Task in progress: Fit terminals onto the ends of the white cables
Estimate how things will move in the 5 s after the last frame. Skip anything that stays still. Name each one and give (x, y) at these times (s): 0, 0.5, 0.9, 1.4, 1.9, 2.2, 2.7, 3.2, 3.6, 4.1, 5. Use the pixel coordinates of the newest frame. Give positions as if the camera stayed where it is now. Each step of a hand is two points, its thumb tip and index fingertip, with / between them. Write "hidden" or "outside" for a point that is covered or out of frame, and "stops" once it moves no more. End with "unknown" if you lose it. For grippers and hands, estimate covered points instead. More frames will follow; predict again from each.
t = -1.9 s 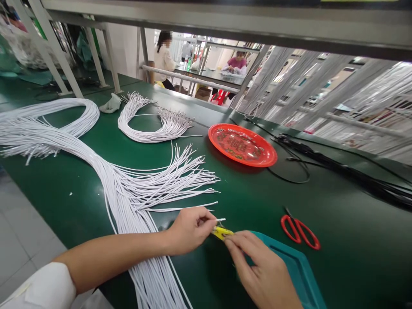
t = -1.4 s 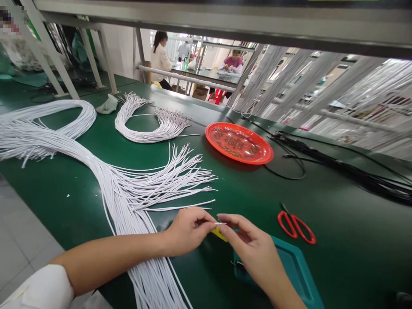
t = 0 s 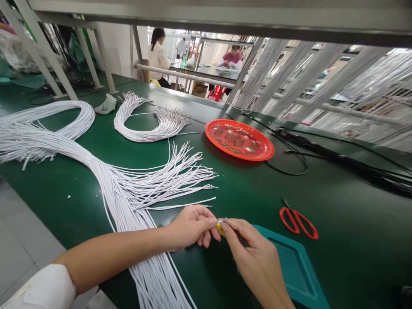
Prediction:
white cable: (218, 221) (220, 227) (194, 245) (192, 243) (192, 245) (192, 246) (191, 245) (193, 233) (186, 220) hidden hidden
white cable: hidden hidden hidden hidden hidden hidden hidden hidden hidden (181, 264) (220, 237)
left hand: (221, 218)/(215, 222) (219, 227)/(219, 228) (224, 227)/(223, 216) (209, 224)/(217, 212) (210, 227)/(212, 214) (211, 229)/(212, 216) (209, 229)/(211, 217) (212, 212)/(212, 203) (209, 194)/(205, 196) (199, 189)/(202, 177) (219, 237)/(224, 241)
right hand: (224, 226)/(220, 224) (224, 227)/(221, 237) (223, 226)/(220, 223) (232, 233)/(228, 225) (230, 232)/(230, 233) (230, 232)/(231, 234) (226, 240)/(224, 220) (225, 226)/(227, 213) (211, 267)/(204, 262) (206, 282)/(196, 282) (228, 242)/(222, 240)

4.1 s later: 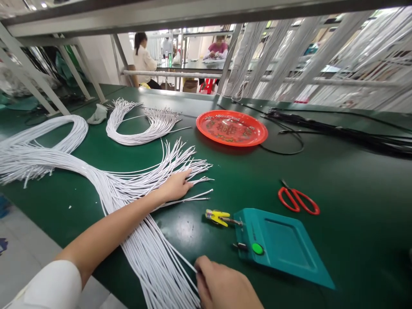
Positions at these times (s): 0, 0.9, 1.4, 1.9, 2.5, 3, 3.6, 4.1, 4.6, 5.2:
white cable: (183, 258) (213, 226) (204, 212) (203, 215) (202, 214) (210, 226) (205, 218) (202, 215) (202, 210) (201, 213)
yellow clip: (218, 217) (218, 217) (218, 217) (218, 217) (212, 214) (211, 216) (205, 214) stops
left hand: (193, 183)/(195, 172) (213, 226)/(219, 229) (204, 210)/(203, 216) (202, 218)/(205, 220) (201, 214)/(204, 216) (203, 224)/(209, 226) (204, 217)/(203, 214) (206, 211)/(202, 217) (200, 211)/(200, 216) (200, 215)/(203, 219)
right hand: (208, 272)/(199, 274) (220, 228)/(216, 229) (205, 211)/(200, 210) (209, 217)/(207, 220) (214, 216)/(209, 207) (217, 213)/(218, 223) (209, 215)/(207, 217) (208, 211)/(206, 214) (211, 217)/(208, 210) (208, 214)/(207, 212)

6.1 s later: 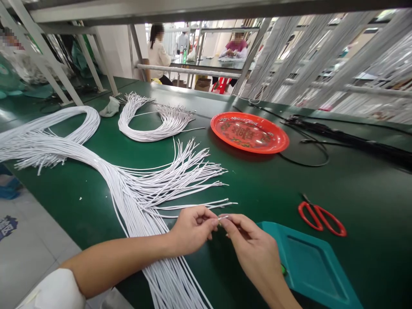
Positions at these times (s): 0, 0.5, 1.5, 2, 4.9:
white cable: (220, 218) (221, 222) (218, 220) (218, 221) (215, 195)
yellow clip: (223, 222) (223, 222) (232, 226) stops
left hand: (220, 220)/(218, 224) (216, 219)/(222, 222) (219, 226)/(221, 209) (222, 231)/(223, 213) (217, 209)/(212, 200)
right hand: (224, 218)/(220, 219) (224, 223)/(223, 231) (248, 230)/(241, 222) (247, 230)/(242, 232) (252, 221)/(245, 212)

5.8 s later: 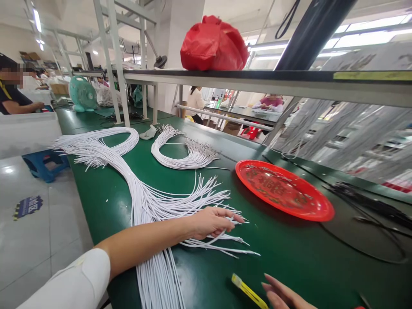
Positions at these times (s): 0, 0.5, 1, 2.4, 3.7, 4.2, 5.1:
white cable: (219, 235) (225, 225) (226, 234) (253, 287) (240, 267) (240, 272) (239, 288)
left hand: (234, 227)/(243, 222) (237, 227)/(233, 226) (231, 239)/(229, 228) (249, 286)/(249, 291) (241, 270)/(239, 276) (235, 270)/(234, 279) (238, 293)/(240, 303)

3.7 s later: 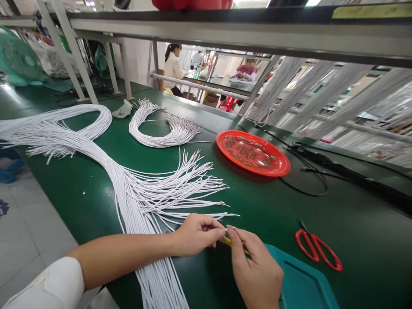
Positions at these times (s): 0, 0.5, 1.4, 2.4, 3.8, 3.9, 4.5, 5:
white cable: (225, 229) (226, 233) (225, 246) (226, 235) (226, 232) (226, 233) (228, 232) (220, 233)
left hand: (227, 232)/(225, 237) (221, 233)/(220, 240) (224, 250)/(226, 257) (225, 238)/(225, 242) (231, 234)/(224, 235) (226, 236)/(223, 236) (229, 237)/(224, 236) (218, 242)/(223, 224)
right hand: (231, 234)/(227, 231) (229, 242)/(225, 239) (236, 253)/(231, 246) (229, 235)/(227, 230) (230, 233)/(225, 235) (232, 236)/(226, 234) (237, 236)/(229, 240) (241, 247)/(240, 238)

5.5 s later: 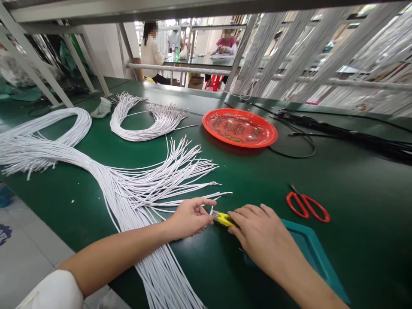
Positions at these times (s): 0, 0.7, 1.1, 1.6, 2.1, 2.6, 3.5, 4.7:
white cable: (211, 212) (210, 217) (207, 209) (198, 215) (199, 187) hidden hidden hidden
white cable: hidden hidden hidden hidden hidden (214, 205) (223, 222) (215, 209)
left hand: (213, 220)/(216, 206) (212, 225)/(215, 210) (208, 216)/(209, 200) (211, 202)/(212, 201) (206, 173)/(204, 174) (207, 213)/(212, 206) (225, 223)/(225, 223) (211, 211)/(213, 214)
right hand: (235, 225)/(229, 218) (233, 229)/(228, 212) (224, 227)/(226, 210) (245, 210)/(240, 207) (243, 208)/(238, 207) (246, 209)/(239, 206) (242, 222)/(235, 216) (217, 216)/(216, 213)

